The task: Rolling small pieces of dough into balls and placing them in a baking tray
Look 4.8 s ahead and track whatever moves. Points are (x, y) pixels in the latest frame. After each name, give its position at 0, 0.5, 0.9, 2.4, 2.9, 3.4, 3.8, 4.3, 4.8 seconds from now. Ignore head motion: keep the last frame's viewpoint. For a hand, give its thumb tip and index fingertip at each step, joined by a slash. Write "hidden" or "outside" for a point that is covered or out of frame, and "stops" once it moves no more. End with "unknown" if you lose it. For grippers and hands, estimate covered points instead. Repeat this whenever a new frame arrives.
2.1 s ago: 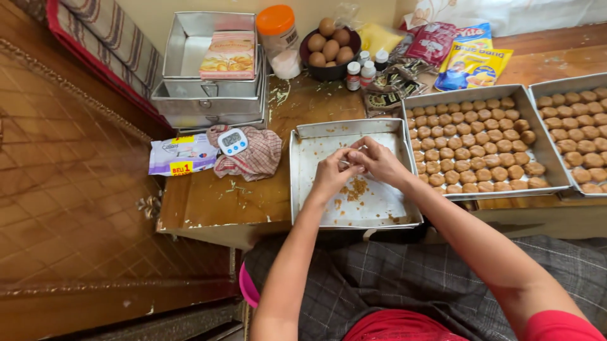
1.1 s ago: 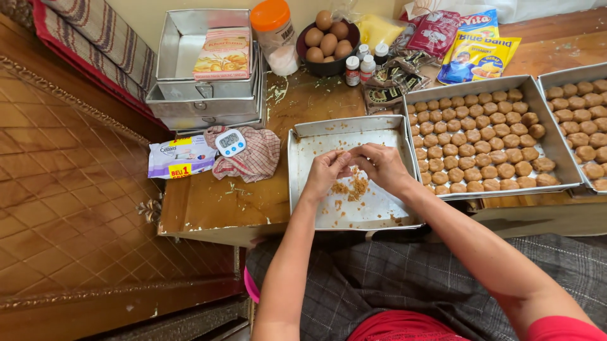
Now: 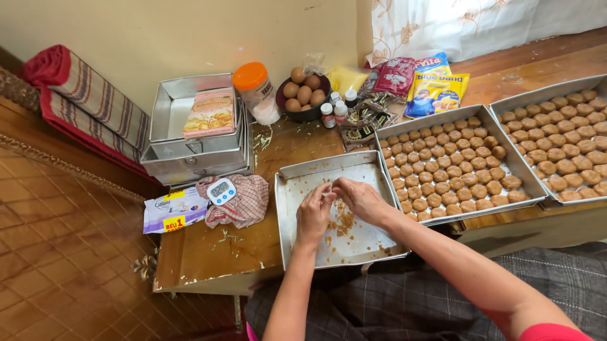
left hand: (334, 193)/(330, 186) (341, 197)/(334, 190) (338, 196)/(332, 187) (346, 201)/(336, 188) (335, 199)/(317, 188) (335, 201)/(317, 193) (335, 203)/(317, 193) stops
right hand: (333, 191)/(335, 190) (332, 191)/(328, 194) (333, 187)/(323, 188) (336, 187)/(333, 196) (339, 177)/(343, 192) (341, 179)/(353, 196) (339, 182)/(346, 191) (338, 185)/(346, 194) (336, 190)/(337, 188)

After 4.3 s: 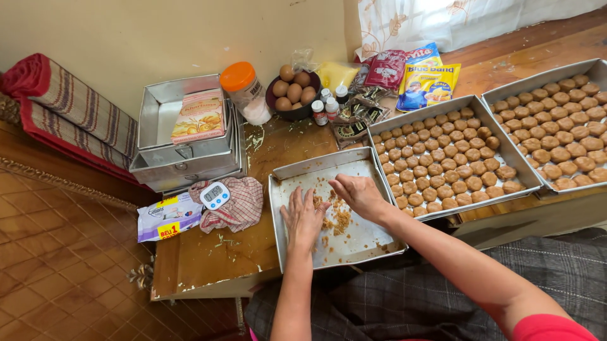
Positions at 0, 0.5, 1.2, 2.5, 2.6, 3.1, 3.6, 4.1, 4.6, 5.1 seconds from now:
left hand: (330, 202)/(311, 191) (329, 203)/(311, 191) (329, 203)/(312, 191) (328, 203)/(312, 190) (328, 204)/(312, 191) (328, 206)/(313, 192) (326, 205)/(312, 194) (332, 196)/(328, 192) stops
right hand: (331, 183)/(340, 191) (329, 188)/(330, 186) (330, 184)/(329, 184) (333, 179)/(342, 185) (337, 177)/(333, 174) (332, 178)/(334, 179) (334, 179)/(335, 174) (328, 196)/(316, 178) (320, 209)/(315, 175) (322, 203)/(318, 186)

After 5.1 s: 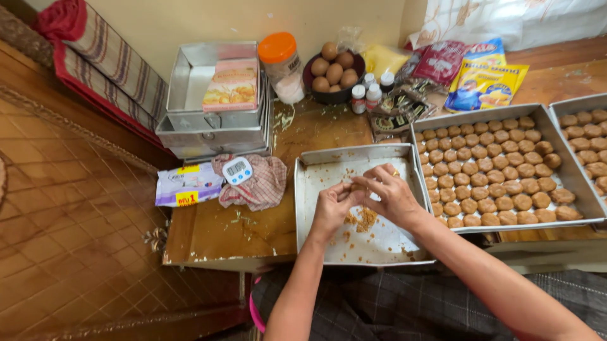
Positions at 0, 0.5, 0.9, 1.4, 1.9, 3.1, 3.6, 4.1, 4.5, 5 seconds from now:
left hand: (365, 191)/(365, 184) (356, 184)/(356, 180) (353, 173)/(359, 167) (359, 178)/(358, 173) (360, 182)/(356, 174) (358, 179)/(354, 174) (358, 179)/(355, 174) (358, 178)/(353, 174) (360, 178)/(353, 172) (360, 178)/(358, 173)

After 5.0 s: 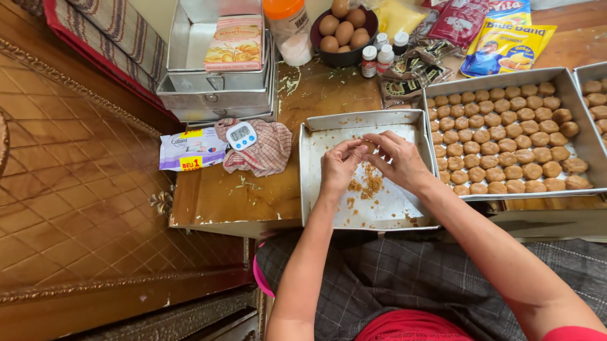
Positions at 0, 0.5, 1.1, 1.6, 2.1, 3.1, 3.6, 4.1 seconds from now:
left hand: (368, 147)/(365, 142) (365, 144)/(365, 139) (365, 145)/(365, 144) (363, 145)/(364, 145) (363, 145)/(365, 144) (450, 295)/(459, 306) unknown
right hand: (365, 154)/(363, 138) (364, 155)/(365, 137) (364, 158)/(365, 143) (364, 158)/(365, 143) (365, 158)/(365, 144) (367, 163)/(375, 158) stops

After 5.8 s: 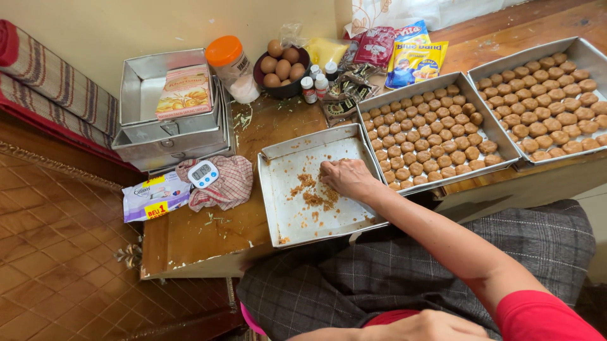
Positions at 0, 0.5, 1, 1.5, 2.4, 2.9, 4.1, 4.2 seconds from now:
left hand: (374, 324)/(328, 313) (345, 194)/(346, 198) (323, 164)/(319, 161) (319, 159)/(317, 156) (318, 160)/(308, 152) (319, 161)/(316, 156) stops
right hand: (322, 181)/(328, 173) (324, 178)/(329, 172) (322, 176)/(326, 168) (315, 168)/(312, 156) (313, 169)/(310, 153) (316, 163)/(313, 151) (311, 164)/(308, 154) (311, 164)/(307, 155)

